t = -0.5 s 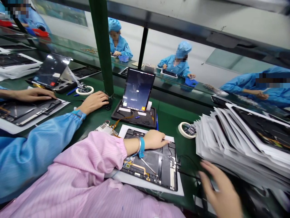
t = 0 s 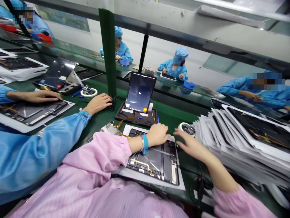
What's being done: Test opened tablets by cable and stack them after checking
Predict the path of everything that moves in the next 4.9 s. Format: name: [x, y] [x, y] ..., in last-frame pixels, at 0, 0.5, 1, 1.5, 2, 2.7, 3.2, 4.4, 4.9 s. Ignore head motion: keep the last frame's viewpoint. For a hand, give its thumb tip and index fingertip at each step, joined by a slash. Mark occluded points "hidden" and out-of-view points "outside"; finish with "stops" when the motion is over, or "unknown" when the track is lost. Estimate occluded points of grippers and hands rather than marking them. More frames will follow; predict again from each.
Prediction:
opened black tablet on white sheet: [152, 157] [152, 157] [152, 157] [152, 157] [152, 157] [152, 157] [152, 157] [178, 95] [178, 105]
blue pen: [158, 119] [164, 129] [165, 124] [189, 148] [189, 155] [169, 130] [159, 121] stops
orange flex ribbon cable: [120, 124] [120, 124] [120, 124] [133, 143] [135, 144] [136, 142] [137, 131] [135, 113] [138, 115]
right hand: [177, 142]/[173, 135] [163, 123]/[162, 120] [164, 126]/[163, 122] [183, 143]/[179, 144] [175, 149]/[176, 152] [171, 127]/[169, 123] [173, 115]/[174, 114] [189, 95]/[190, 97] [191, 98]/[194, 99]

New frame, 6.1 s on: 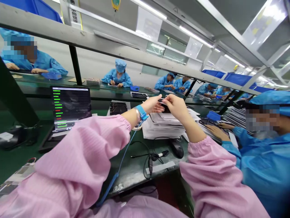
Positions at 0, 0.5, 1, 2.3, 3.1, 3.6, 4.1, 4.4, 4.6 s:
opened black tablet on white sheet: [174, 106] [175, 99] hidden [101, 159] stops
black charging cable: [132, 142] [132, 142] hidden hidden hidden [125, 132] [140, 141] [135, 153] [135, 153]
orange flex ribbon cable: hidden hidden [69, 136] [83, 154] [77, 154] [62, 159] stops
left hand: [162, 97]/[163, 104] [160, 93]/[162, 95] [73, 139]/[75, 139] [82, 155]/[85, 156] [80, 123]/[79, 114] [107, 135]/[107, 136] [113, 138]/[109, 139] [114, 140]/[111, 140] [114, 139]/[111, 140]
right hand: [165, 102]/[165, 104] [181, 107]/[175, 104] unknown

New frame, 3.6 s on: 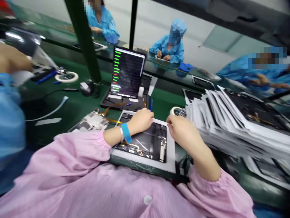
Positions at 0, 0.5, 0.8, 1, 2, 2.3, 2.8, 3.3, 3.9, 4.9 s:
black charging cable: [169, 123] [182, 139] [174, 148] [174, 147] [171, 146] [176, 145] [172, 147] stops
left hand: [153, 119]/[152, 120] [155, 124]/[151, 122] [156, 126]/[152, 125] [157, 126]/[153, 125] [157, 124]/[152, 124] [157, 124]/[152, 125] [157, 124]/[151, 125] [157, 125]/[151, 125] [147, 102]/[145, 104] [124, 96]/[121, 88]
right hand: [168, 127]/[166, 128] [181, 143]/[178, 140] [175, 150]/[171, 147] [174, 149]/[170, 147] [170, 150]/[168, 145] [176, 149]/[174, 146] [173, 150]/[169, 143] [173, 149]/[168, 143] [172, 149]/[169, 143] [171, 149]/[171, 144]

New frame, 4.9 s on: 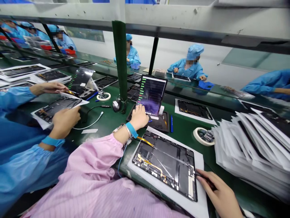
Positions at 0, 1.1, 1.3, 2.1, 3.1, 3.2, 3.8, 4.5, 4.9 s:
black mouse adapter cable: hidden hidden hidden hidden [206, 190] [204, 182] [203, 177] [201, 180] [201, 180]
black charging cable: [199, 174] [201, 174] [200, 174] [204, 163] hidden hidden hidden hidden hidden
left hand: [146, 114]/[143, 107] [172, 134]/[170, 132] [160, 111]/[159, 103] [182, 148]/[176, 147] [180, 149]/[174, 147] [180, 149]/[173, 147] [180, 149]/[174, 147] stops
right hand: [198, 178]/[196, 172] [200, 178]/[196, 173] [200, 178]/[195, 174] [204, 166]/[202, 152] [203, 189]/[202, 189] [204, 181]/[204, 181] [200, 174]/[201, 174] unknown

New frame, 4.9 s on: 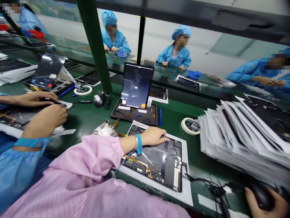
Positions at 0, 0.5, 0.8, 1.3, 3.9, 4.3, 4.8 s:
left hand: [170, 140]/[164, 138] [169, 140]/[163, 139] [168, 140]/[162, 139] [168, 140]/[161, 140] [169, 140]/[163, 138] [169, 140]/[164, 137] [123, 101]/[124, 96]

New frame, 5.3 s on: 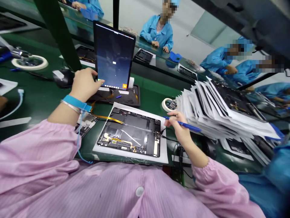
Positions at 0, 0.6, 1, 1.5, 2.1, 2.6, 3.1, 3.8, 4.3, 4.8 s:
opened black tablet on white sheet: [131, 132] [131, 132] [131, 132] [131, 132] [132, 127] [157, 77] [157, 77] [153, 77] [144, 74] [144, 74]
opened black tablet on white sheet: [238, 101] [238, 101] [238, 101] [238, 101] [238, 101] [238, 101] [258, 98] [268, 106] [265, 107] outside
blue pen: [183, 124] [176, 132] [175, 121] [148, 96] stops
orange flex ribbon cable: [111, 119] [111, 119] [111, 119] [119, 120] [110, 81] [116, 93] [106, 113] hidden hidden hidden
left hand: [105, 80]/[99, 78] [129, 129]/[125, 121] [130, 127]/[122, 122] [120, 122]/[119, 125] [117, 83]/[116, 86] [123, 93]/[123, 95] [140, 111]/[141, 110] [161, 86]/[158, 83] [267, 89]/[254, 99] [266, 74]/[274, 79]
right hand: [169, 117]/[170, 116] [161, 126]/[162, 129] [160, 113]/[160, 113] [165, 81]/[168, 81] [146, 104]/[149, 106] [177, 63]/[180, 64] [241, 113]/[239, 107] [240, 120]/[240, 115] [276, 98]/[266, 103] outside/[277, 106]

